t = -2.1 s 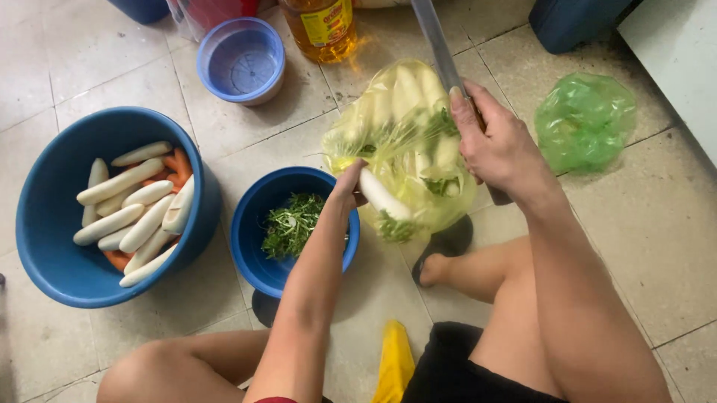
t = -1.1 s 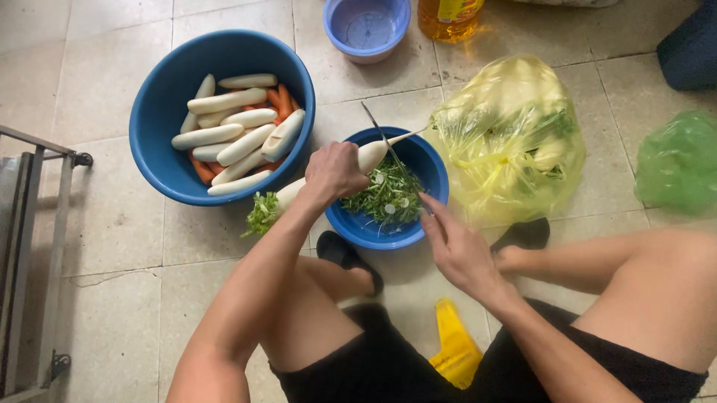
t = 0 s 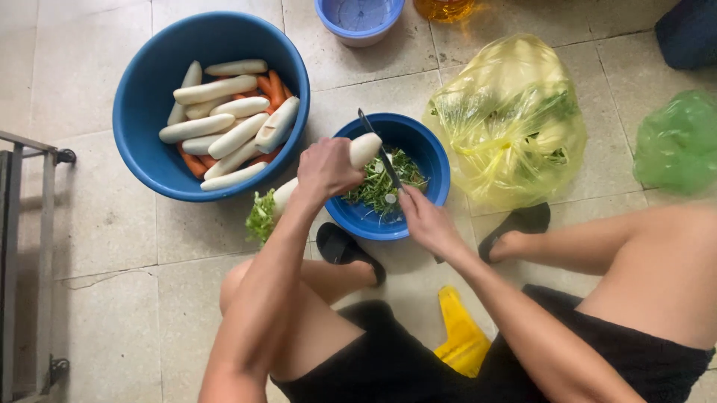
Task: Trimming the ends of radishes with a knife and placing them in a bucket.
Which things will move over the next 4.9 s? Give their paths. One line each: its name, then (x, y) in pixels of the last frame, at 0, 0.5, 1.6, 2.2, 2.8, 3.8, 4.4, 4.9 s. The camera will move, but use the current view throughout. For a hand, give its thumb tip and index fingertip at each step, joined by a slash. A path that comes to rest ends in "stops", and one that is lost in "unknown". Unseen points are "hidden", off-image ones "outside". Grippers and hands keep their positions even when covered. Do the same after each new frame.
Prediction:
kitchen knife with wooden handle: (390, 170) (412, 132) (408, 85) (406, 143) (404, 147) (395, 166) (425, 139) (539, 54)
white radish: (327, 172) (346, 147) (362, 177) (343, 172) (340, 172) (324, 168) (284, 158) (240, 130)
left hand: (352, 170)/(343, 161) (324, 89)/(326, 104) (393, 180)/(376, 159) (371, 176)/(354, 156) (370, 175)/(354, 154) (353, 173)/(342, 157) (297, 135)/(294, 140) (249, 117)/(226, 131)
right hand: (403, 196)/(403, 184) (377, 196)/(417, 136) (420, 177)/(431, 104) (422, 195)/(422, 175) (421, 200)/(421, 178) (413, 212)/(413, 190) (439, 162)/(439, 154) (548, 64)/(534, 86)

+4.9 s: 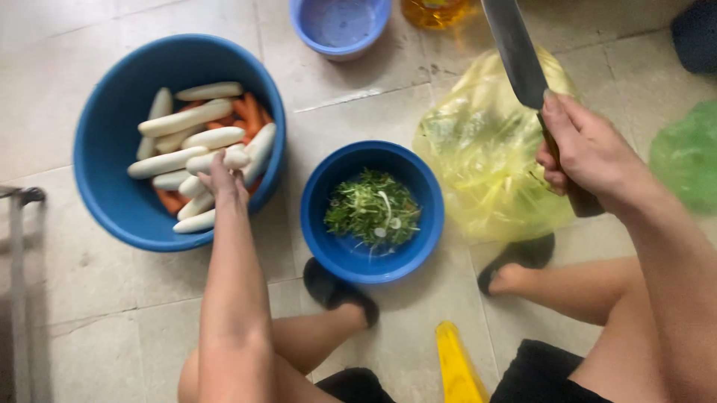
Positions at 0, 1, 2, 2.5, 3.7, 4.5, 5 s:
kitchen knife with wooden handle: (533, 92) (685, 68) (406, 158) (348, 219) (357, 214) (354, 225) (434, 160)
white radish: (218, 160) hidden (213, 100) stops
white radish: hidden (477, 179) (329, 180) (297, 209) (286, 188) (269, 179) (215, 171)
left hand: (224, 152)/(202, 165) (494, 181)/(470, 163) (348, 209)/(331, 184) (329, 231)/(314, 212) (311, 206)/(295, 195) (239, 176)/(258, 178) (202, 158)/(218, 166)
right hand: (545, 105)/(530, 126) (702, 78)/(664, 81) (443, 221)/(437, 192) (380, 277)/(376, 244) (369, 245)/(367, 228) (369, 278)/(371, 248) (448, 186)/(451, 173)

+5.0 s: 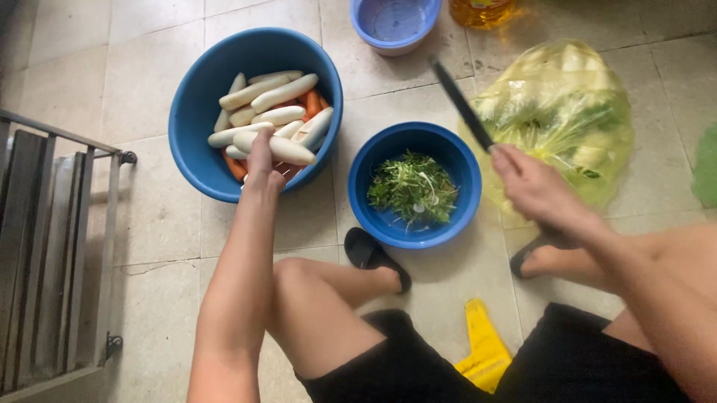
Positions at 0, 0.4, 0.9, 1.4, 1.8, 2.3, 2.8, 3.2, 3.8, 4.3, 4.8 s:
kitchen knife with wooden handle: (478, 132) (559, 71) outside outside outside outside outside (594, 62) (488, 145) (469, 191) (449, 193)
white radish: (274, 148) (271, 142) (293, 94) stops
curved white radish: hidden hidden hidden hidden hidden (552, 157) (545, 129) (498, 137) (427, 149) (411, 181) (351, 193)
yellow plastic bag of radishes: (552, 129) (552, 129) (552, 117) (539, 118) (550, 113) (550, 128) stops
left hand: (272, 127)/(282, 138) (278, 125)/(269, 137) (526, 164)/(529, 162) (557, 193)/(546, 191) (530, 173)/(517, 182) (563, 171)/(540, 171) (559, 140)/(531, 141) (515, 140)/(482, 134) (322, 80)/(372, 129) (406, 139)/(416, 146) (372, 191)/(370, 171)
right hand: (491, 153)/(493, 147) (578, 89)/(564, 109) outside outside outside outside outside/(716, 81) (554, 125)/(580, 70) (472, 208)/(481, 146) (439, 224)/(457, 194) (462, 226)/(457, 214)

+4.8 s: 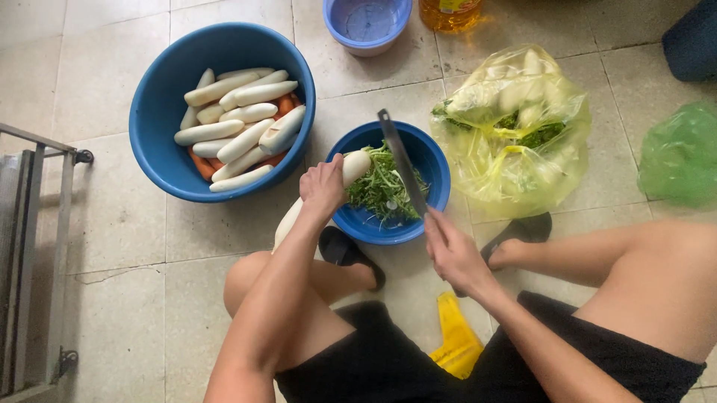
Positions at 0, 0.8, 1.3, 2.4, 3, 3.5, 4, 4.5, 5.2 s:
kitchen knife with wooden handle: (413, 190) (401, 181) (398, 200) (387, 173) (439, 151) (529, 64) (662, 30) outside outside
curved white radish: (317, 193) (317, 185) (308, 191) (296, 153) (229, 144) (248, 139) (272, 136) stops
yellow plastic bag of radishes: (515, 132) (515, 132) (515, 132) (515, 132) (515, 132) (515, 132) (515, 132) (526, 150) (511, 124)
left hand: (338, 190)/(336, 170) (349, 180)/(342, 160) (339, 182)/(333, 165) (278, 138)/(276, 147) (201, 132)/(215, 142) (209, 104)/(217, 116) (455, 56)/(441, 51) (514, 151)/(516, 147) (527, 198)/(514, 186)
right hand: (426, 223)/(422, 212) (409, 209)/(408, 188) (405, 223)/(404, 203) (396, 219)/(400, 199) (449, 171)/(450, 164) (538, 72)/(528, 90) (675, 31)/(648, 36) outside outside/(702, 64)

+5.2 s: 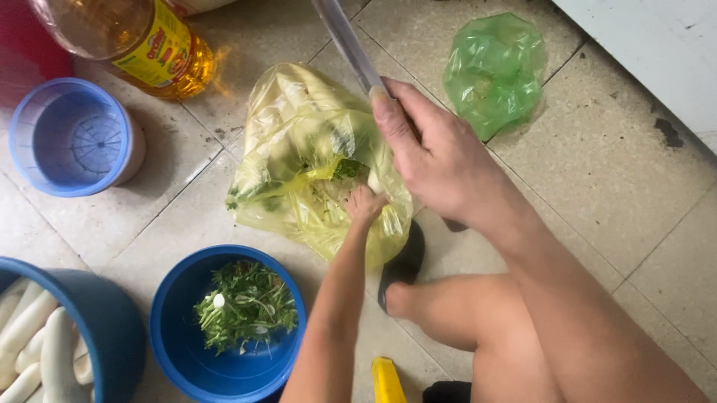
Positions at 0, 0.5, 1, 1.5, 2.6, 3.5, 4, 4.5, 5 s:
kitchen knife with wooden handle: (372, 81) (249, 139) (70, 325) outside outside outside outside outside (181, 374)
thick white radish: (375, 185) (228, 219) outside outside outside outside outside outside outside
left hand: (384, 198)/(367, 192) (231, 244)/(215, 236) outside outside/(142, 375) outside outside outside outside outside
right hand: (375, 106)/(373, 94) (255, 208)/(282, 178) (179, 381)/(107, 304) outside outside outside/(233, 402) outside outside outside/(215, 365)

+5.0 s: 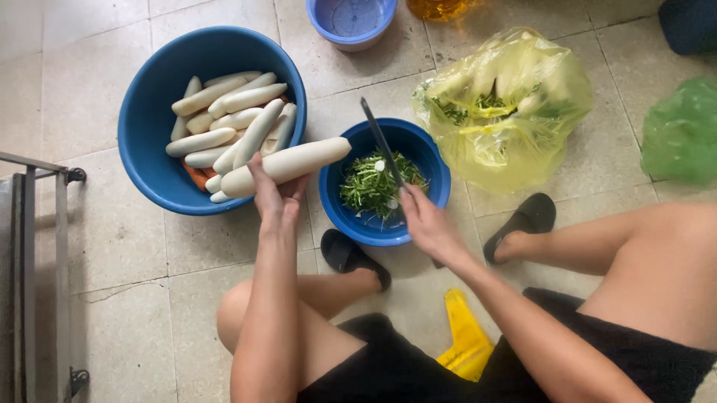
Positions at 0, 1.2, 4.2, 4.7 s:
kitchen knife with wooden handle: (393, 170) hidden outside hidden
left hand: (255, 157)/(275, 162) (440, 123)/(445, 119) unknown
right hand: (405, 197)/(405, 185) (609, 104)/(613, 99) outside outside

